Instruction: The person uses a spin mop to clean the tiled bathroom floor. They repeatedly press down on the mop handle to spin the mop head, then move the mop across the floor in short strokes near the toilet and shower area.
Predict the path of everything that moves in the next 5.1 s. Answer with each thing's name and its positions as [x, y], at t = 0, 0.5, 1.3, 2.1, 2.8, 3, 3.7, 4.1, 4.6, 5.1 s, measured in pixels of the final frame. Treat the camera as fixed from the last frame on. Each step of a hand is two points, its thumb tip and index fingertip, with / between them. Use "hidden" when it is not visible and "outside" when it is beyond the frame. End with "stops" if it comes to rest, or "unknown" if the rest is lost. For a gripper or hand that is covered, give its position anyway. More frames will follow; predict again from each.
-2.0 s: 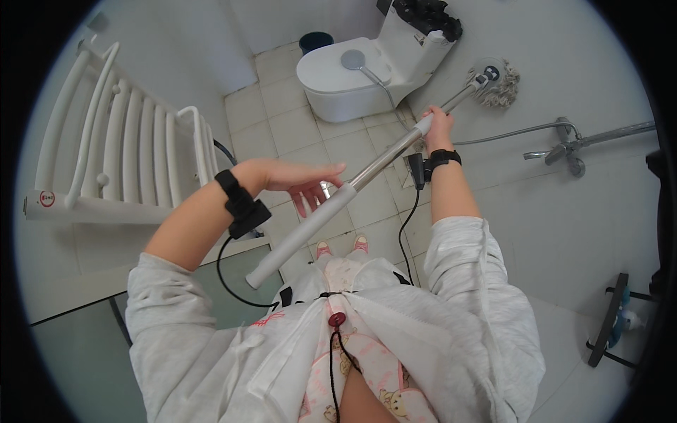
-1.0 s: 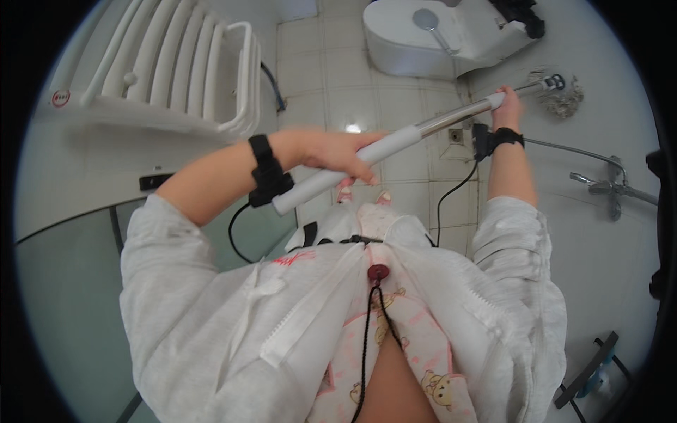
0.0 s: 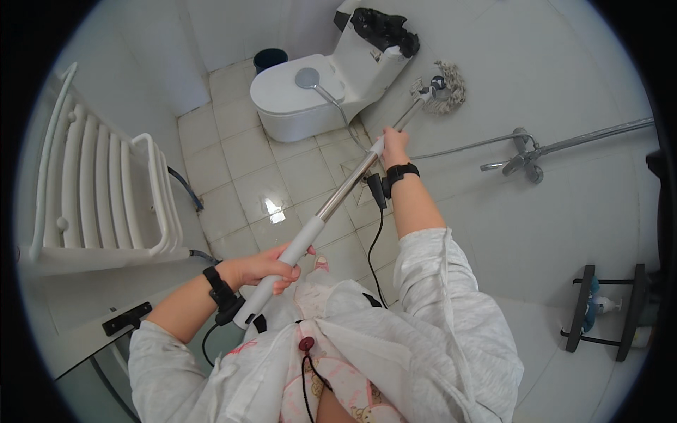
spin mop with white and steel handle: [354, 177] [350, 178] [346, 175] [350, 187] [346, 179] [350, 177] [347, 176] [351, 184] [361, 190] [354, 185]
left hand: [295, 277]/[313, 255] [302, 263]/[315, 251] [293, 257]/[308, 246] [273, 280]/[291, 268] [300, 240]/[312, 235] [312, 226]/[323, 222] [301, 236]/[312, 230] [280, 270]/[297, 260] [275, 290]/[294, 276] [278, 278]/[296, 265]
right hand: [384, 126]/[391, 129] [372, 135]/[379, 136] [367, 140]/[367, 143] [384, 142]/[385, 146] [366, 149]/[367, 154] [364, 152]/[364, 157] [365, 150]/[367, 152] [380, 147]/[379, 149] [392, 146]/[392, 149] [382, 146]/[383, 150]

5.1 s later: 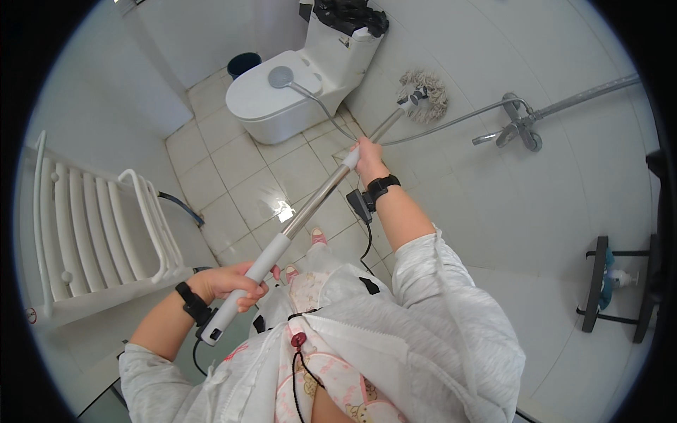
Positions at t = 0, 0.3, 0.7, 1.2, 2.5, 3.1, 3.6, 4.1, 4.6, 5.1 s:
spin mop with white and steel handle: [329, 186] [327, 185] [325, 189] [314, 210] [360, 271] [375, 264] [373, 254] [363, 243] [359, 240] [362, 257]
left hand: [257, 296]/[276, 280] [268, 284]/[283, 270] [265, 294]/[278, 276] [263, 342]/[275, 317] [306, 380]/[315, 363] [299, 378]/[314, 357] [301, 365]/[313, 344] [310, 346]/[323, 328] [317, 332]/[325, 319] [294, 345]/[304, 331]
right hand: [359, 137]/[362, 140] [352, 142]/[355, 144] [351, 140]/[351, 143] [339, 146]/[338, 149] [376, 214]/[374, 215] [396, 210]/[398, 209] [395, 203]/[397, 204] [378, 196]/[378, 199] [372, 200]/[374, 201] [379, 220]/[384, 221]

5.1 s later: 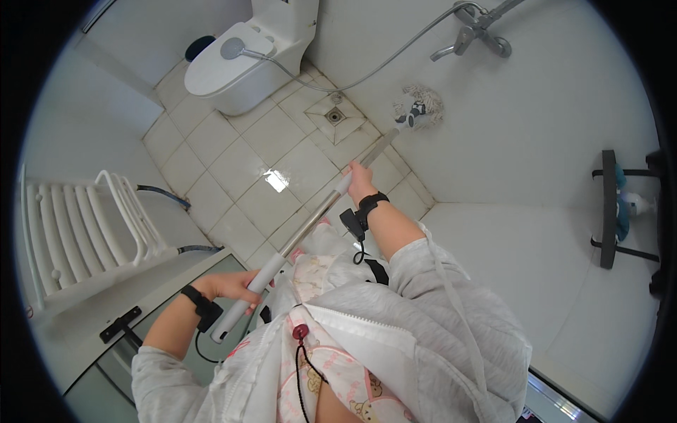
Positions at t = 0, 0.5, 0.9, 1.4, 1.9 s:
spin mop with white and steel handle: [329, 202] [330, 204] [328, 200] [329, 210] [345, 209]
left hand: [259, 304]/[272, 288] [258, 296]/[268, 281] [260, 287]/[270, 271] [250, 299]/[261, 284] [239, 302]/[253, 291]
right hand: [349, 163]/[356, 165] [351, 169]/[356, 170] [349, 168]/[351, 169] [358, 170]/[361, 172] [379, 165]/[379, 170]

